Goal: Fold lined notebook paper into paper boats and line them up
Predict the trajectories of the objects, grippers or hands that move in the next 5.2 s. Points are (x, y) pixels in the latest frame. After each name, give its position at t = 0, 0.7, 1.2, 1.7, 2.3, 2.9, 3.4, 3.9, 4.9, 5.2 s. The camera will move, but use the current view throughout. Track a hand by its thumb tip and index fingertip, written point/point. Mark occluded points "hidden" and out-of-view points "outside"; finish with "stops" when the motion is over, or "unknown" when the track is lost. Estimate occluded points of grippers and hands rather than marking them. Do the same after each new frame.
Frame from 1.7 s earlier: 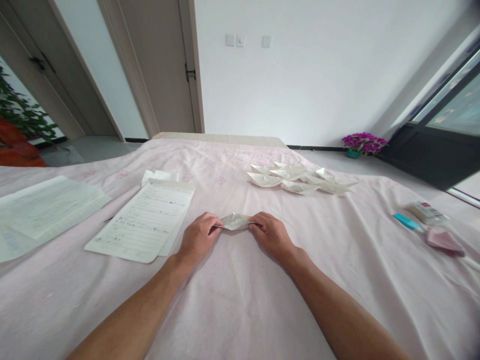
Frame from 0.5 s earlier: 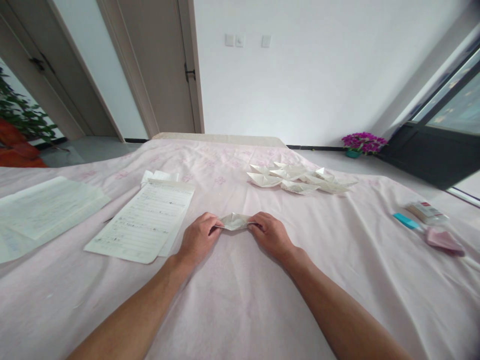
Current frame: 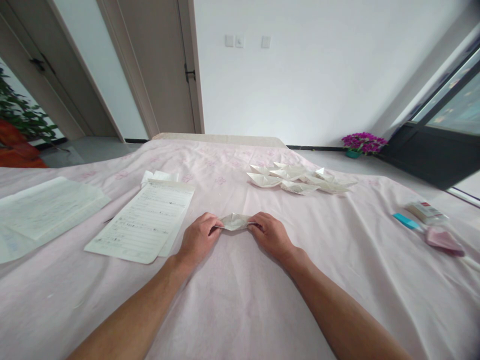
left hand: (218, 229)/(223, 228) (217, 229)/(223, 228) (218, 229)/(221, 228) (216, 226)/(215, 229) (213, 224)/(214, 212) (221, 226)/(223, 215) (223, 228)/(223, 224) (227, 229)/(229, 226) (228, 229)/(229, 230) (226, 231)/(226, 224)
right hand: (251, 226)/(247, 227) (251, 226)/(248, 227) (252, 226)/(249, 228) (253, 226)/(252, 230) (258, 228)/(252, 221) (255, 227)/(248, 228) (244, 229)/(242, 217) (243, 229)/(244, 221) (242, 228)/(241, 229) (246, 229)/(242, 224)

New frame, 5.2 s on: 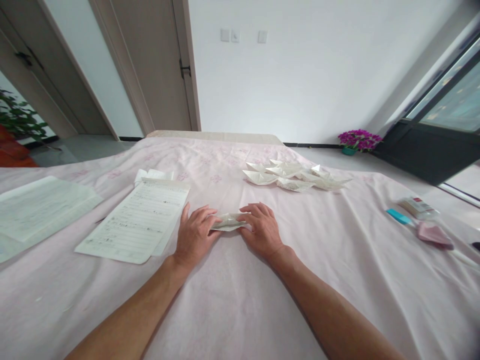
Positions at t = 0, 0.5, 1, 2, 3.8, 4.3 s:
folded paper boat: (229, 222) (230, 219) (230, 222) (232, 218) (337, 182) (336, 184)
left hand: (222, 229)/(221, 222) (218, 227)/(219, 224) (222, 228)/(223, 230) (214, 226)/(218, 222) stops
right hand: (242, 227)/(238, 222) (251, 224)/(244, 220) (238, 229)/(236, 229) (256, 223)/(247, 218) (345, 202)/(342, 198) (350, 205)/(345, 200)

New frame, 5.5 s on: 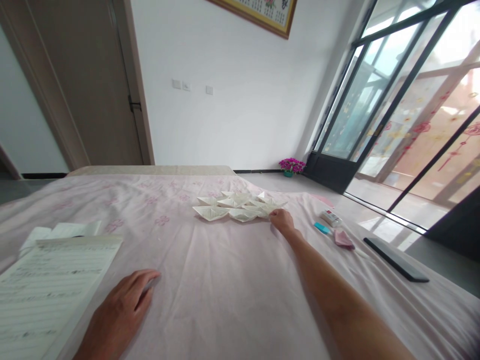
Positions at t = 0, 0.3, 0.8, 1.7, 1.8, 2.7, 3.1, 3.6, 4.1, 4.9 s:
left hand: (148, 289)/(156, 276) (148, 290)/(156, 276) (151, 291)/(165, 280) (152, 298)/(165, 284) (152, 298)/(165, 284) (153, 297)/(165, 283) (152, 296)/(165, 284) (150, 304)/(167, 287) (143, 328)/(161, 301) (141, 331)/(158, 303)
right hand: (275, 220)/(269, 217) (273, 220)/(268, 216) (283, 233)/(278, 224) (275, 221)/(272, 217) (274, 219)/(270, 217) (278, 211)/(274, 212) (276, 208)/(274, 210) (268, 256)/(269, 243) (272, 253)/(273, 245) (271, 251)/(274, 244)

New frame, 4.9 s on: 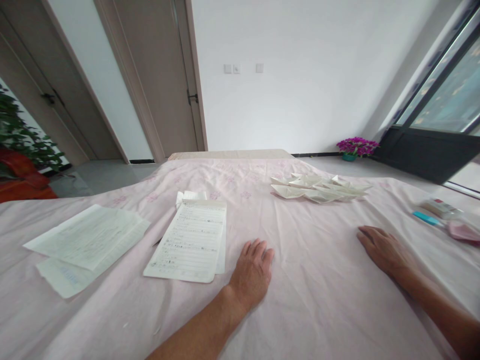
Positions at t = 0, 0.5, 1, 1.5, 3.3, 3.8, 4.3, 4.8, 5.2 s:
lined sheet with scattered writing: (190, 240) (190, 240) (190, 240) (185, 236) (160, 207) (154, 212) (136, 231) (111, 257) (111, 257)
lined sheet with a handwritten paragraph: hidden hidden hidden hidden (201, 222) (249, 236) (273, 244) (278, 265) (274, 234)
left hand: (268, 267)/(274, 253) (267, 265)/(274, 254) (243, 250)/(253, 243) (208, 247)/(206, 243) (157, 223)/(153, 229) (141, 217)/(126, 229) unknown
right hand: (359, 235)/(359, 229) (358, 235)/(358, 229) (358, 235)/(357, 230) (358, 238)/(353, 229) (232, 241)/(227, 244) (292, 251)/(290, 257) (323, 269)/(320, 275) (332, 286)/(326, 294) (293, 223)/(289, 227)

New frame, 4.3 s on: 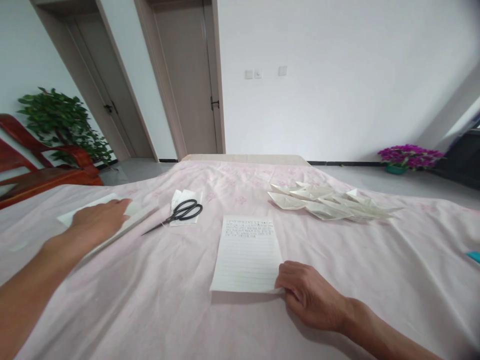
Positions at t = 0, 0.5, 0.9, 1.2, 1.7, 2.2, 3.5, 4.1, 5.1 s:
lined sheet with scattered writing: (132, 219) (107, 238) stops
lined sheet with a handwritten paragraph: (247, 254) (246, 278) (253, 244) (251, 245) (252, 245) (252, 245) (257, 245) stops
right hand: (297, 295)/(290, 301) (293, 316)/(283, 324) (278, 235)/(275, 239) (273, 233)/(273, 238) (277, 232)/(271, 227) (277, 236)/(269, 230) (276, 234)/(276, 243) (246, 231)/(245, 219) (269, 249)/(276, 231)

